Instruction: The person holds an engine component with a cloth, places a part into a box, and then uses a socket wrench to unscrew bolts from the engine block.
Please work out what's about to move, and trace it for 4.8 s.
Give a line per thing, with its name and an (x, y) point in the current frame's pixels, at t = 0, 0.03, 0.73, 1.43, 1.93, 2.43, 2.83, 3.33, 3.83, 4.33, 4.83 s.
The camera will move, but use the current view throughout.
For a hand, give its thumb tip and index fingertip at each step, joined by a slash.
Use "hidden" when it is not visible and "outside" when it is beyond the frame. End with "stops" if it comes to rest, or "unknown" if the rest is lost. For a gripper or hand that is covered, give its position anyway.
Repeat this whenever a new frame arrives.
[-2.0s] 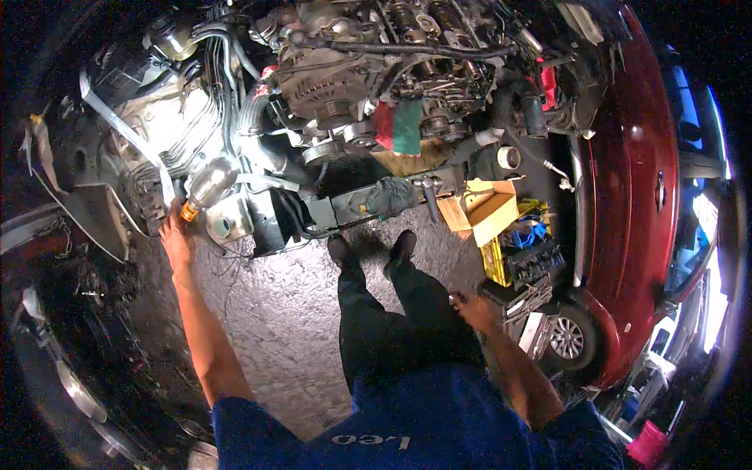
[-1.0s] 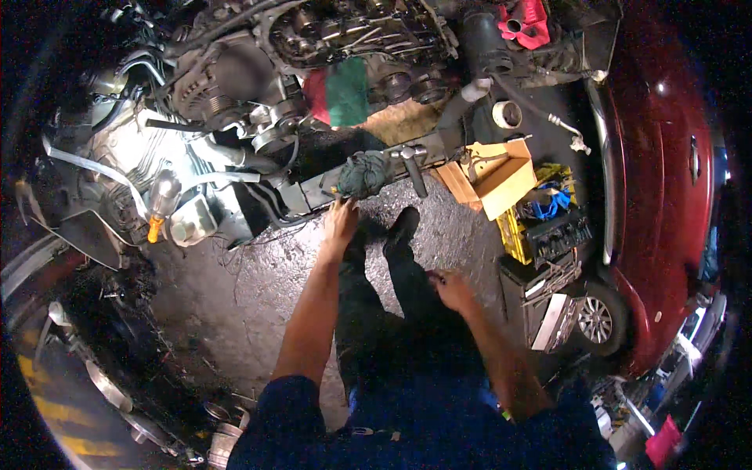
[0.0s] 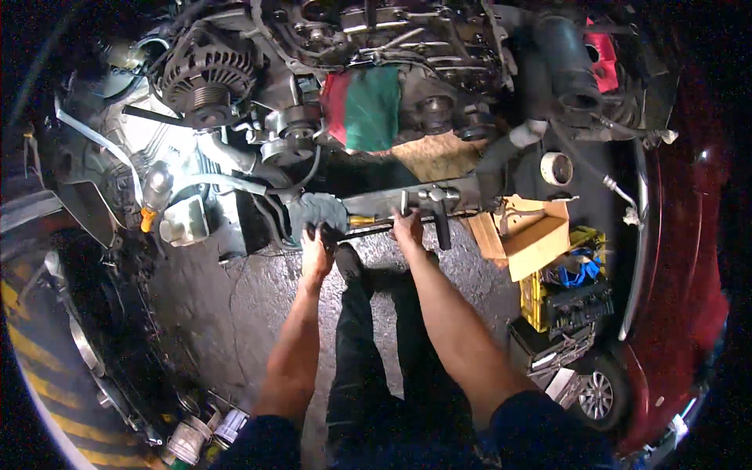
yellow-handled ratchet wrench: (378, 221) (393, 221) (390, 283) (307, 161) (303, 149) (302, 151) (302, 149) (301, 142) (320, 140) (326, 160) (478, 263)
grey-green rag: (317, 214) (335, 210) (316, 221) stops
deep metal socket: (404, 202) (421, 204) (416, 247) (329, 106) (331, 96) hidden hidden hidden hidden hidden (511, 212)
left hand: (338, 243)/(327, 221) (348, 244)/(339, 218) (371, 306)/(370, 288) (298, 183)/(282, 177) (290, 166)/(278, 163) (285, 168)/(284, 155) (291, 161)/(278, 162) (290, 169)/(298, 152) (299, 167)/(301, 160) (309, 180)/(318, 167) unknown
right hand: (403, 214)/(419, 209) (410, 210)/(427, 207) (410, 263)/(416, 263) (319, 109)/(323, 105) (324, 99)/(333, 100) (326, 100)/(329, 105) (316, 99)/(320, 106) (310, 90)/(308, 101) (337, 97)/(329, 109) (341, 121)/(324, 132) (528, 223)/(513, 242)

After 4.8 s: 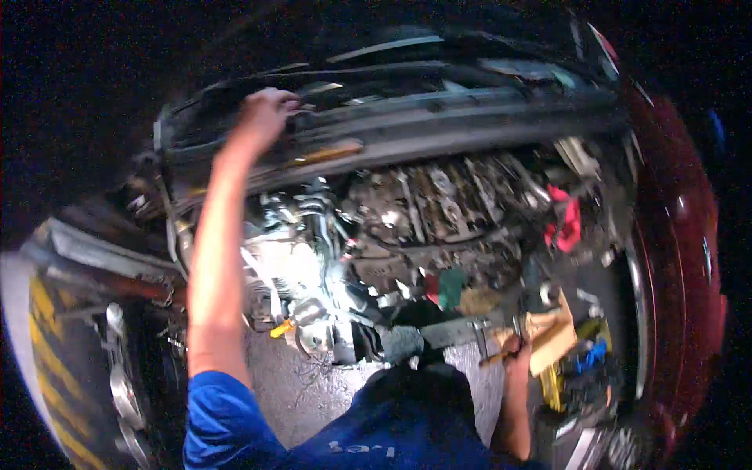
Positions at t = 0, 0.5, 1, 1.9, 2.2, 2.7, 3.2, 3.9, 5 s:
yellow-handled ratchet wrench: (503, 352) (514, 394) (496, 387) (533, 447) (541, 453) (530, 460) (523, 435) (497, 444) (472, 427)
metal socket extension bar: (302, 109) (283, 98) hidden hidden (498, 396) (487, 423) (480, 400) (448, 410) (454, 361)
deep metal socket: (517, 325) (527, 363) (487, 348) (500, 386) (499, 413) (494, 456) hidden hidden (493, 374)
left hand: (293, 103)/(291, 96) (286, 103)/(289, 101) (369, 284)/(375, 282) (500, 397)/(496, 391) (515, 429)/(515, 419) (509, 449)/(499, 453) (486, 429)/(479, 435) (483, 429)/(471, 434) (467, 435)/(455, 430)
right hand: (526, 329)/(519, 339) (542, 369)/(535, 371) (503, 356)/(495, 363) (548, 422)/(539, 414) (554, 430)/(536, 423) (527, 457)/(514, 449) (506, 437)/(507, 429) (488, 451)/(490, 441) (500, 401)/(489, 382)

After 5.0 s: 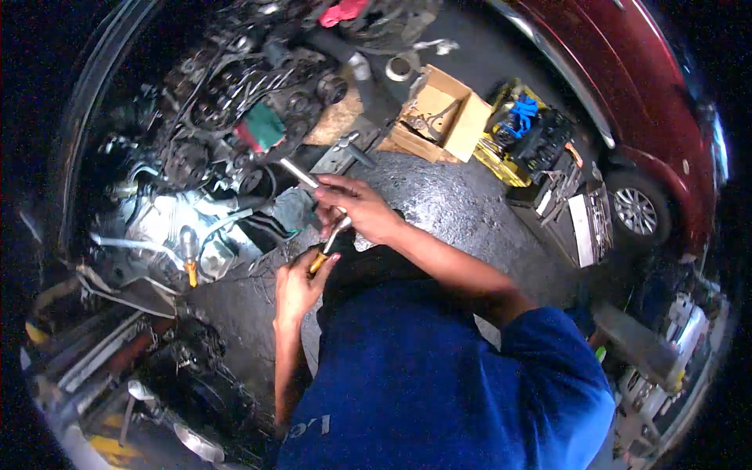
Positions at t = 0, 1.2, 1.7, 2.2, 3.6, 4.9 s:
yellow-handled ratchet wrench: (329, 244) (258, 174) (254, 179) (260, 179) (266, 191) (248, 189)
metal socket extension bar: (322, 190) (256, 143) (251, 146) (251, 145) (261, 160) (247, 148)
deep metal socket: (295, 170) (243, 134) (241, 137) (241, 136) (252, 151) (237, 139)
left hand: (333, 257)/(320, 259) (256, 182)/(251, 180) (250, 191)/(251, 189) (264, 192)/(258, 193) (263, 204)/(261, 208) (238, 198)/(235, 194)
right hand: (320, 194)/(315, 183) (253, 142)/(254, 143) (246, 147)/(251, 147) (246, 139)/(252, 149) (257, 164)/(266, 165) (250, 152)/(246, 157)

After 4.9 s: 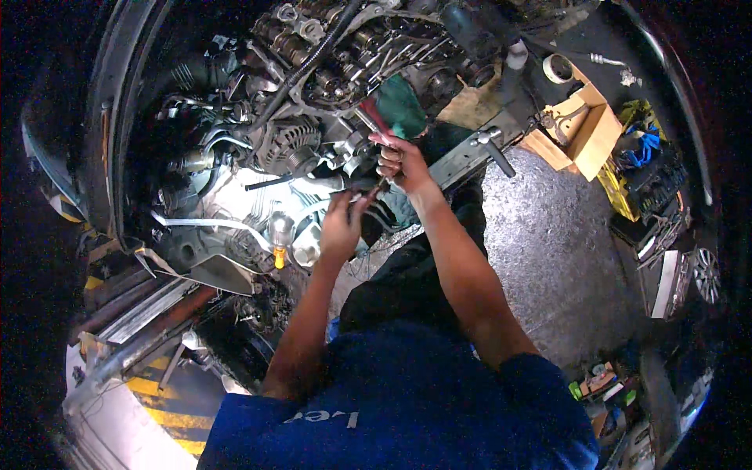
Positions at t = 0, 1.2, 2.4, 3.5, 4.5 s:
yellow-handled ratchet wrench: (376, 189) (387, 144) (386, 182) (399, 173) (386, 183)
left hand: (363, 201)/(357, 191) (363, 157)/(357, 152) (368, 104)/(375, 109) (363, 106)/(381, 108) (364, 104)/(380, 102)
right hand: (382, 139)/(376, 145) (384, 132)/(381, 137) (387, 155)/(391, 150) (387, 158)/(394, 144) (389, 157)/(385, 149)

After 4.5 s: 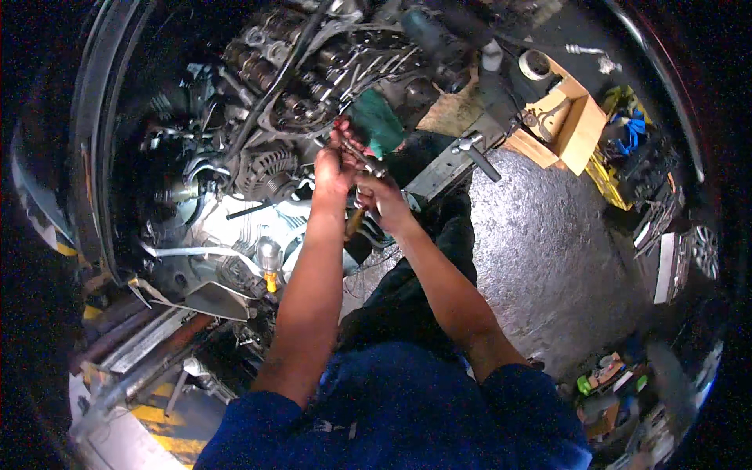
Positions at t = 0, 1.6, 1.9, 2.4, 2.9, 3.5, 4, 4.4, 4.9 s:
yellow-handled ratchet wrench: (362, 204) (343, 183) (357, 199) (367, 200) (366, 201) (371, 194) (393, 193) (404, 192) (420, 194)
metal socket extension bar: (361, 157) (336, 163) (348, 163) (351, 158) (357, 156) (357, 161) (378, 164) (397, 162) (416, 162)
deep metal socket: (347, 145) (324, 143) (328, 143) (335, 143) (338, 141) (338, 141) (356, 141) (378, 133) (399, 134)
left hand: (332, 128)/(347, 123) (313, 133)/(325, 131) (315, 133)/(328, 127) (316, 131)/(329, 129) (321, 130)/(334, 126) (321, 132)/(334, 126) (322, 136)/(332, 129) (320, 135)/(332, 128) (326, 137)/(338, 129)
right hand: (361, 178)/(357, 170) (355, 179)/(354, 175) (351, 187)/(348, 181) (356, 185)/(359, 180) (357, 181)/(357, 174) (355, 185)/(356, 179) (379, 190)/(378, 182) (392, 189)/(393, 179) (411, 186)/(411, 177)

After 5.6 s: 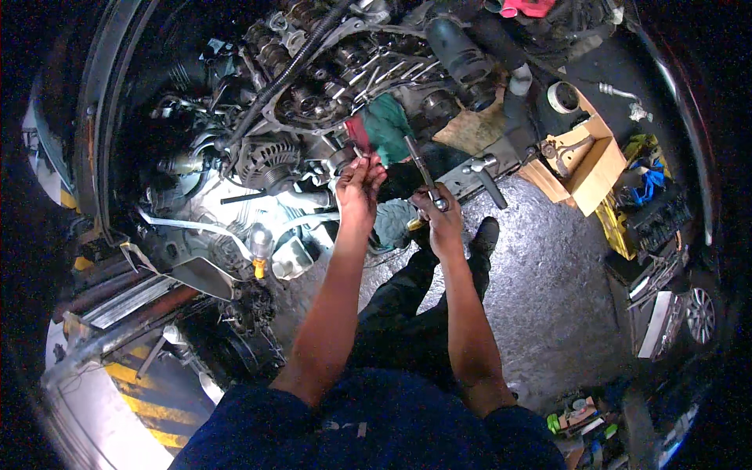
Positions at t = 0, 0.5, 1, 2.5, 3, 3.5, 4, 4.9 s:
yellow-handled ratchet wrench: (428, 214) (419, 167) (410, 163) (411, 149) (415, 150) (414, 152) (408, 161) (414, 166)
metal socket extension bar: (427, 177) (418, 120) (420, 108) (407, 102) (410, 105) (410, 108) (400, 108) (409, 118)
deep metal socket: (412, 147) (403, 94) (403, 85) (395, 86) (399, 87) (397, 92) (388, 93) (397, 101)
metal bolt: (358, 154) (360, 179) (351, 170) hidden hidden hidden hidden hidden
left hand: (362, 159)/(365, 157) (361, 177)/(370, 181) (352, 171)/(358, 167) (400, 160)/(410, 145) (404, 159)/(405, 152) (401, 171)/(396, 172) (395, 184)/(390, 188) (400, 189)/(392, 187)
right hand: (417, 200)/(420, 192) (420, 126)/(410, 131) (432, 113)/(416, 109) (409, 111)/(415, 120) (413, 109)/(418, 119) (418, 111)/(408, 115) (403, 110)/(403, 120) (415, 119)/(406, 124)

